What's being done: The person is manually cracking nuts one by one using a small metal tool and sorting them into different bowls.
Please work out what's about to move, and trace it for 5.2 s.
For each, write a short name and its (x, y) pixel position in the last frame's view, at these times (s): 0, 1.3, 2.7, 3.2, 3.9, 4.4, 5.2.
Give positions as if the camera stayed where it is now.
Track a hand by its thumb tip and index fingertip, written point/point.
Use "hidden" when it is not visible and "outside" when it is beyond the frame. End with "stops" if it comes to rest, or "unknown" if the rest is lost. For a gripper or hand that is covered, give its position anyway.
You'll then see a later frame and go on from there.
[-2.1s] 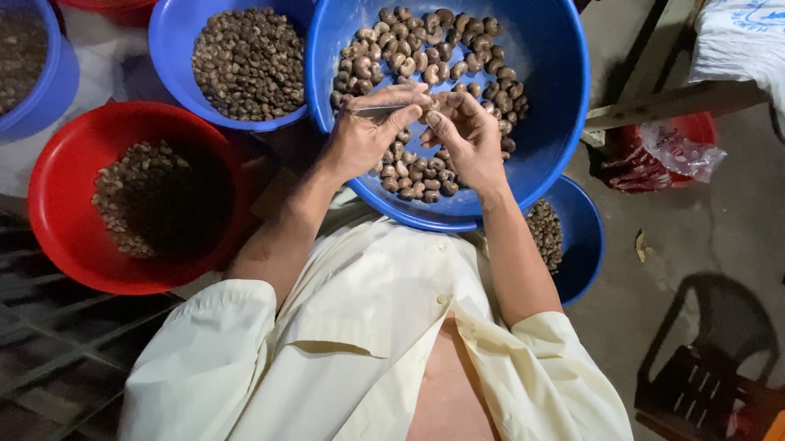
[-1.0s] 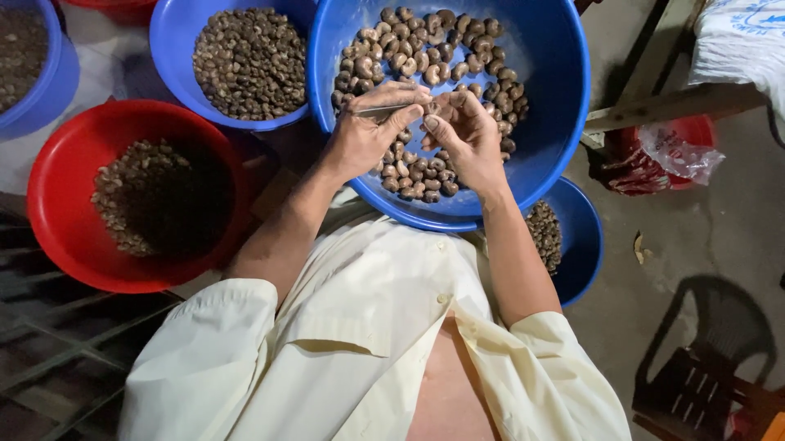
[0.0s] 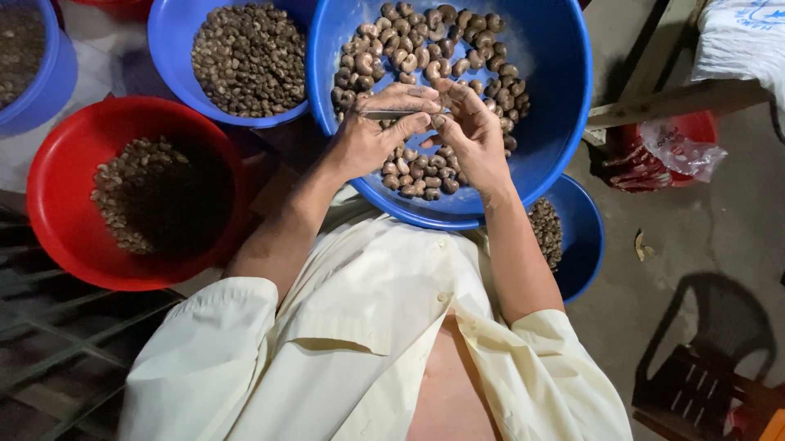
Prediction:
right hand: (436, 118)/(437, 81) (440, 110)/(433, 96) (439, 108)/(434, 100) stops

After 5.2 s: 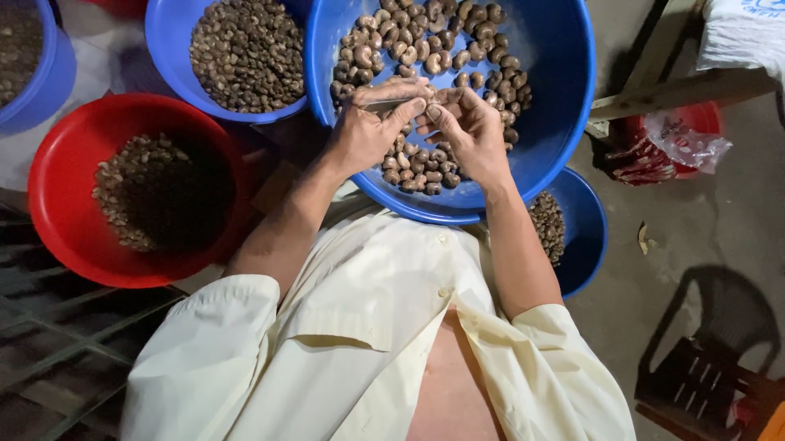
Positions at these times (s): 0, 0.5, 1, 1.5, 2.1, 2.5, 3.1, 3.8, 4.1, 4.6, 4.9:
brown cashew nut: (430, 99) (618, 127) hidden hidden hidden hidden hidden hidden hidden hidden hidden
brown cashew nut: hidden (441, 98) (441, 98) (435, 104) (437, 78) (434, 88) (431, 92) (429, 96) (430, 94) (434, 91) (547, 106)
left hand: (421, 107)/(428, 93) (421, 102)/(426, 90) (422, 102)/(429, 91) (419, 106)/(425, 91) (416, 92)/(422, 78) (420, 100)/(426, 85) (422, 106)/(428, 92) (421, 103)/(428, 90) (418, 105)/(424, 87) (414, 97)/(422, 81) (415, 100)/(423, 89)
right hand: (433, 109)/(432, 101) (610, 137)/(612, 136) (606, 180)/(613, 170) (438, 100)/(449, 68) (437, 94)/(440, 65) (437, 101)/(440, 68) (426, 105)/(431, 74) (423, 107)/(430, 78) (430, 103)/(427, 77) (441, 102)/(434, 80) (545, 116)/(556, 95)

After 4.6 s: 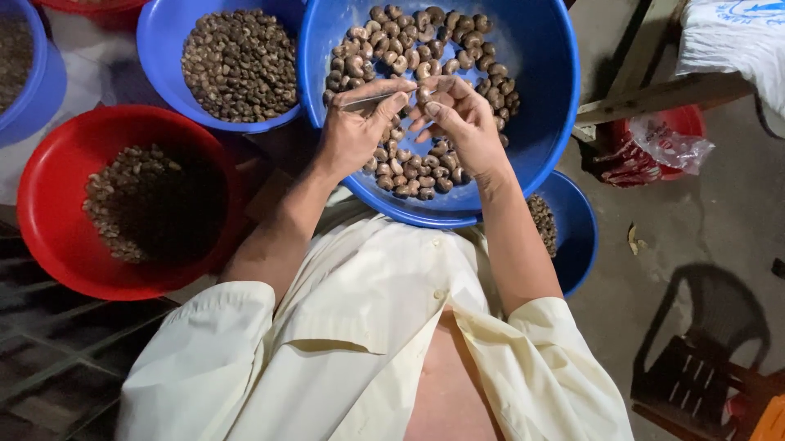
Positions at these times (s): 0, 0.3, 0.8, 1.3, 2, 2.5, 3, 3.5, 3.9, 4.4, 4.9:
small metal knife: (375, 98) (377, 104) (380, 103) (386, 111) (373, 101) (375, 104) stops
brown cashew nut: (424, 96) (533, 108) hidden hidden hidden hidden hidden hidden hidden hidden hidden
left hand: (405, 102)/(412, 86) (406, 105)/(413, 95) (407, 108)/(415, 94) (413, 115)/(420, 102) (403, 98)/(409, 84) (408, 104)/(413, 88) (411, 101)/(418, 92) (412, 101)/(417, 97) (411, 100)/(419, 94) (411, 103)/(419, 98) (407, 97)/(419, 92)
right hand: (431, 106)/(424, 85) (533, 118)/(543, 98) (592, 174)/(602, 165) (451, 132)/(457, 115) (412, 100)/(416, 78) (410, 109)/(421, 83) (412, 108)/(423, 85) (415, 108)/(422, 86) (411, 109)/(423, 88) (415, 109)/(423, 91) (421, 106)/(426, 94)

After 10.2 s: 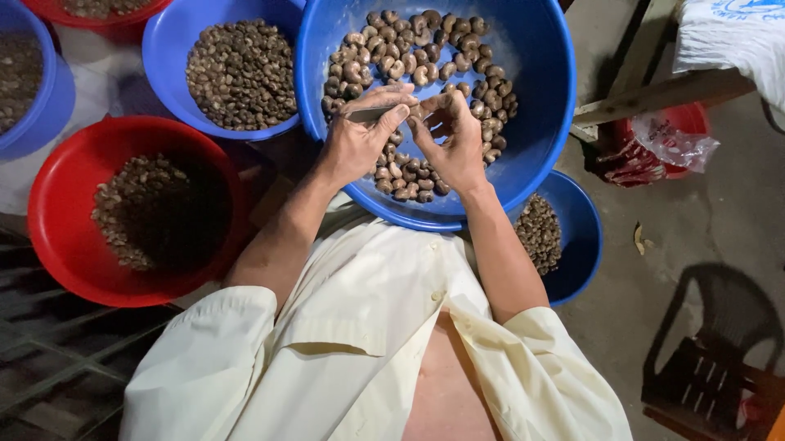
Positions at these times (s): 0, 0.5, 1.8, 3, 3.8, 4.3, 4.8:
brown cashew nut: (417, 110) (418, 111) (597, 171) hidden hidden hidden hidden
brown cashew nut: hidden hidden hidden (439, 111) (421, 101) (421, 107) (417, 112)
left hand: (401, 102)/(414, 100) (406, 113)/(414, 104) stops
right hand: (412, 115)/(426, 104) (412, 120)/(427, 108) (595, 178)/(607, 181) (440, 124)/(442, 115) (427, 109)/(425, 101) (416, 118)/(426, 104) (413, 124)/(419, 111)

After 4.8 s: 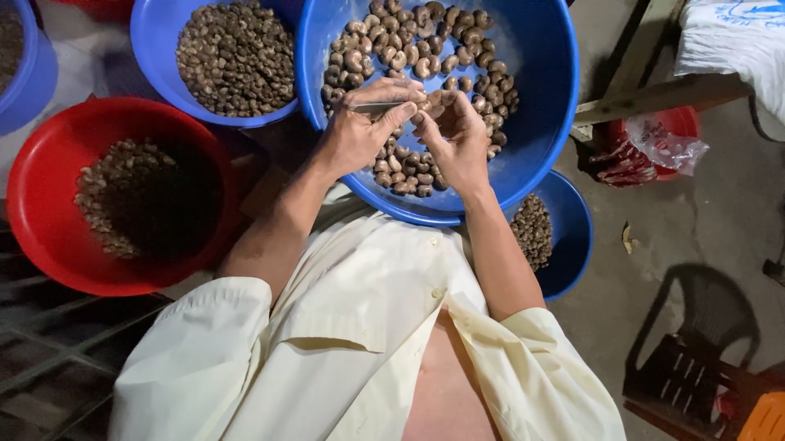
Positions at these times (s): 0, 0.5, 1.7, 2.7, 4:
right hand: (419, 117)/(425, 104) (418, 118)/(426, 106) (421, 117)/(427, 101) (443, 108)/(438, 109) (435, 107)/(428, 90)

